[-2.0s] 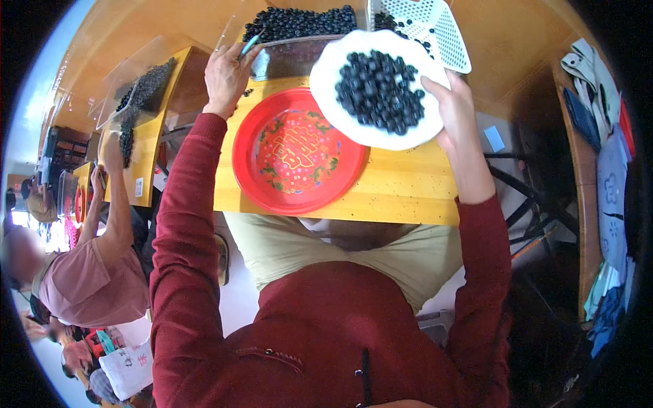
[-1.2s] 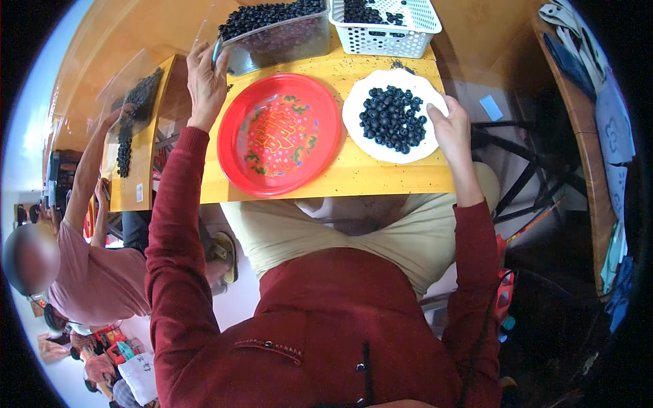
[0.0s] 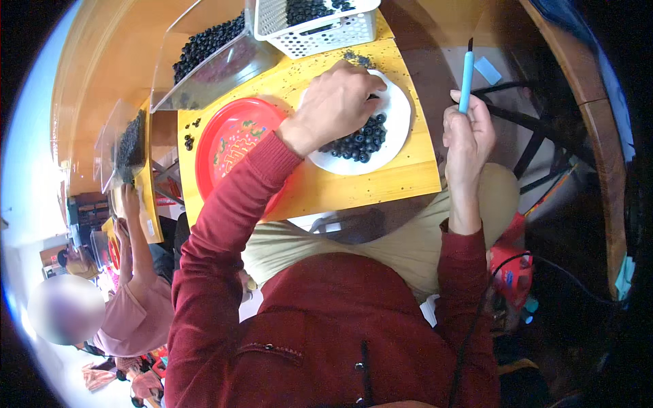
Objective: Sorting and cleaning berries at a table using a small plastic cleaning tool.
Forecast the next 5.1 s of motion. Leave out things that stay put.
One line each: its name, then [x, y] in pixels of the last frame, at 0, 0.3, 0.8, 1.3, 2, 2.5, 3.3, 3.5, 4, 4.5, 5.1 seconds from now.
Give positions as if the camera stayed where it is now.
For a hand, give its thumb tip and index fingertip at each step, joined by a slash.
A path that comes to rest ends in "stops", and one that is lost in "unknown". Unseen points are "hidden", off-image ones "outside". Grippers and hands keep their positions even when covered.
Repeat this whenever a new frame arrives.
small blue-handled knife: [466, 84] [470, 82] [460, 76] [454, 77] [445, 81] [451, 99] [364, 164] [370, 164] [370, 153] [339, 186] [340, 190]
dark round berry: hidden hidden hidden [371, 84] [325, 115] [320, 137] [325, 166] [324, 169] [319, 175] [314, 166] [316, 170]
left hand: [375, 101]/[381, 89] [374, 99]/[374, 96] [374, 102]/[373, 98] [375, 93]/[376, 86] [309, 123]/[316, 107] [305, 141]/[309, 128] [310, 163]/[317, 155] [309, 165]/[316, 158] [304, 170]/[312, 165] [297, 165]/[305, 157] [298, 169]/[307, 162]
right hand: [452, 112]/[452, 95] [453, 107]/[454, 93] [446, 101]/[445, 88] [439, 98]/[440, 89] [430, 100]/[432, 95] [430, 111]/[425, 105] [322, 178]/[324, 157] [324, 179]/[323, 162] [338, 169]/[335, 155] [339, 199]/[343, 173] [343, 202]/[349, 176]

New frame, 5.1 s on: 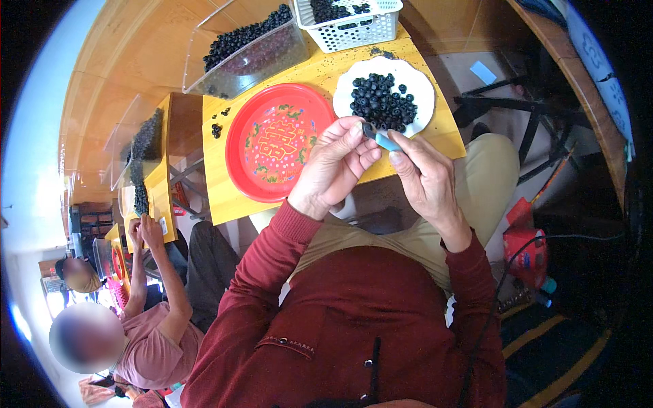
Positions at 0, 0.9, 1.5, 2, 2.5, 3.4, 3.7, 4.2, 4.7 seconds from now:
small blue-handled knife: [390, 145] [402, 145] [445, 132] [459, 131] [460, 129] [461, 130] [460, 131] [441, 135] [420, 147]
dark round berry: [367, 129] [385, 147] [368, 94] hidden hidden hidden hidden hidden hidden
dark round berry: hidden hidden hidden hidden hidden [397, 139] [397, 137] [382, 137] [389, 148]
left hand: [351, 127]/[359, 122] [373, 143]/[380, 140] [364, 87]/[363, 85] [365, 61]/[361, 55] [383, 114]/[385, 101] [398, 148]/[398, 136] [397, 148]/[397, 137] [368, 138]/[375, 129] [387, 152]/[382, 136]
right hand: [394, 154]/[396, 134] [390, 153]/[388, 141] [428, 132]/[421, 133] [443, 129]/[437, 129] [444, 127]/[438, 128] [445, 128]/[439, 129] [444, 130]/[438, 130] [423, 136]/[419, 137] [397, 150]/[393, 146]

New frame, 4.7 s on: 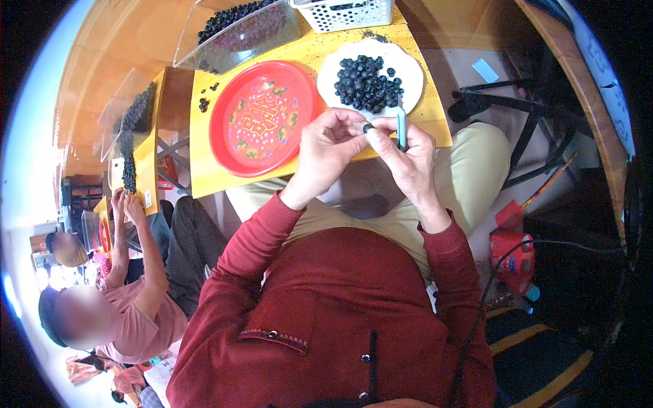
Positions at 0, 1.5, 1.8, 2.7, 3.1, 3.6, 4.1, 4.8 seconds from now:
small blue-handled knife: [401, 130] [386, 140] [385, 148] [392, 147] [398, 146] [405, 141] [416, 136] [436, 139]
dark round berry: [368, 129] [362, 131] [362, 133] [368, 144] [371, 149] [375, 149] [372, 120] hidden
left hand: [366, 133]/[362, 116] [362, 140]/[353, 128] [360, 142]/[353, 129] [366, 154]/[339, 145] [366, 157]/[345, 150] [371, 158]/[351, 151] [371, 130]/[363, 123] [373, 64]/[371, 57]
right hand: [375, 131]/[372, 127] [382, 145]/[379, 129] [378, 154]/[380, 132] [390, 156]/[382, 142] [380, 151]/[380, 153] [387, 143]/[380, 147] [398, 138]/[393, 140] [419, 137]/[414, 139]

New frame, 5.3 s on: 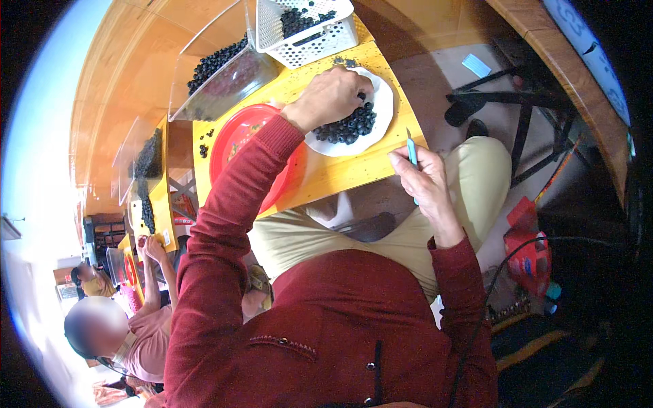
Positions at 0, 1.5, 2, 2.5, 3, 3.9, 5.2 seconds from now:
small blue-handled knife: [412, 154] [396, 166] [341, 185] [323, 192] [331, 196] [327, 194] [357, 179]
dark round berry: hidden [305, 149] [303, 169] [308, 177] [315, 182] [308, 182] [313, 196]
left hand: [359, 98]/[364, 92] [304, 156]/[303, 140] [293, 174]/[297, 162] [293, 183]/[306, 170] [301, 185]/[309, 175] [294, 186]/[303, 176] [301, 196]/[304, 193]
right hand: [394, 157]/[390, 160] [375, 168]/[374, 171] [334, 193]/[335, 179] [321, 201]/[322, 177] [327, 201]/[327, 180] [325, 196]/[325, 180] [337, 182]/[338, 185]

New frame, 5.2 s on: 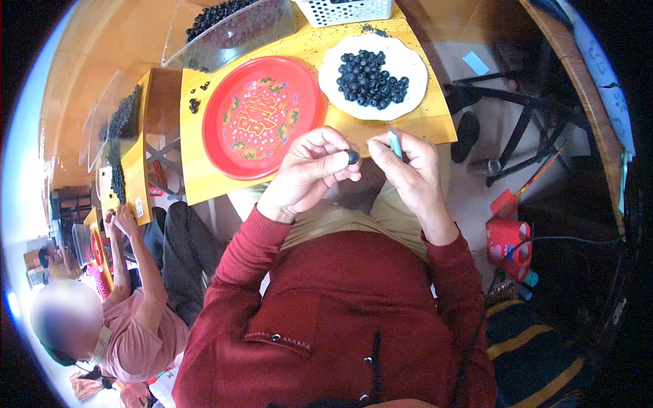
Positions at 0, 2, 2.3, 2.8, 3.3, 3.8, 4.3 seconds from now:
small blue-handled knife: [396, 146] [439, 171] [440, 172] [442, 166] [427, 145] [401, 137] [393, 143]
dark round berry: hidden hidden hidden [401, 66] [366, 104] [359, 129] [358, 136]
left hand: [337, 156]/[339, 153] [400, 83]/[401, 76] [398, 83]/[399, 78] [397, 62]/[399, 62] [359, 110]/[363, 93] [344, 128]/[356, 117] [341, 138]/[353, 122]
right hand: [374, 146]/[371, 150] [422, 166]/[416, 169] [422, 167]/[416, 168] [426, 157]/[418, 159] [406, 139]/[399, 142] [371, 134]/[367, 127] [359, 144]/[360, 131]

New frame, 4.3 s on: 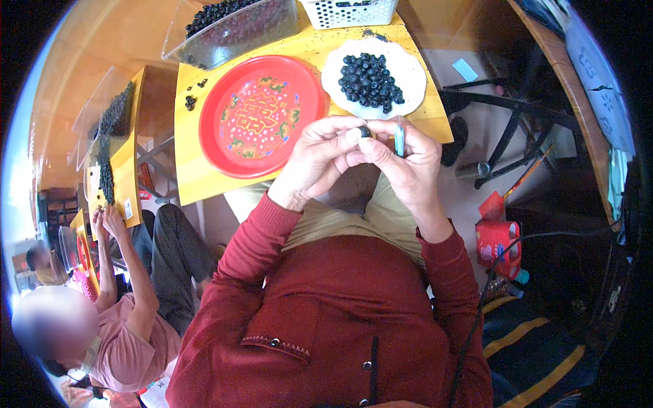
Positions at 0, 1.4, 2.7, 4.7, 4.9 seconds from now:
small blue-handled knife: [399, 140] [390, 157] [400, 164] [432, 170] [431, 172]
dark round berry: [364, 133] [368, 142] [374, 145] hidden hidden
left hand: [347, 134]/[360, 119] [353, 142]/[362, 130] [357, 143]/[370, 137] [385, 36]/[379, 27] [394, 101]/[402, 94]
right hand: [367, 140]/[366, 128] [382, 160]/[382, 137] [394, 170]/[392, 146] [418, 168]/[412, 166] [419, 171]/[413, 168]

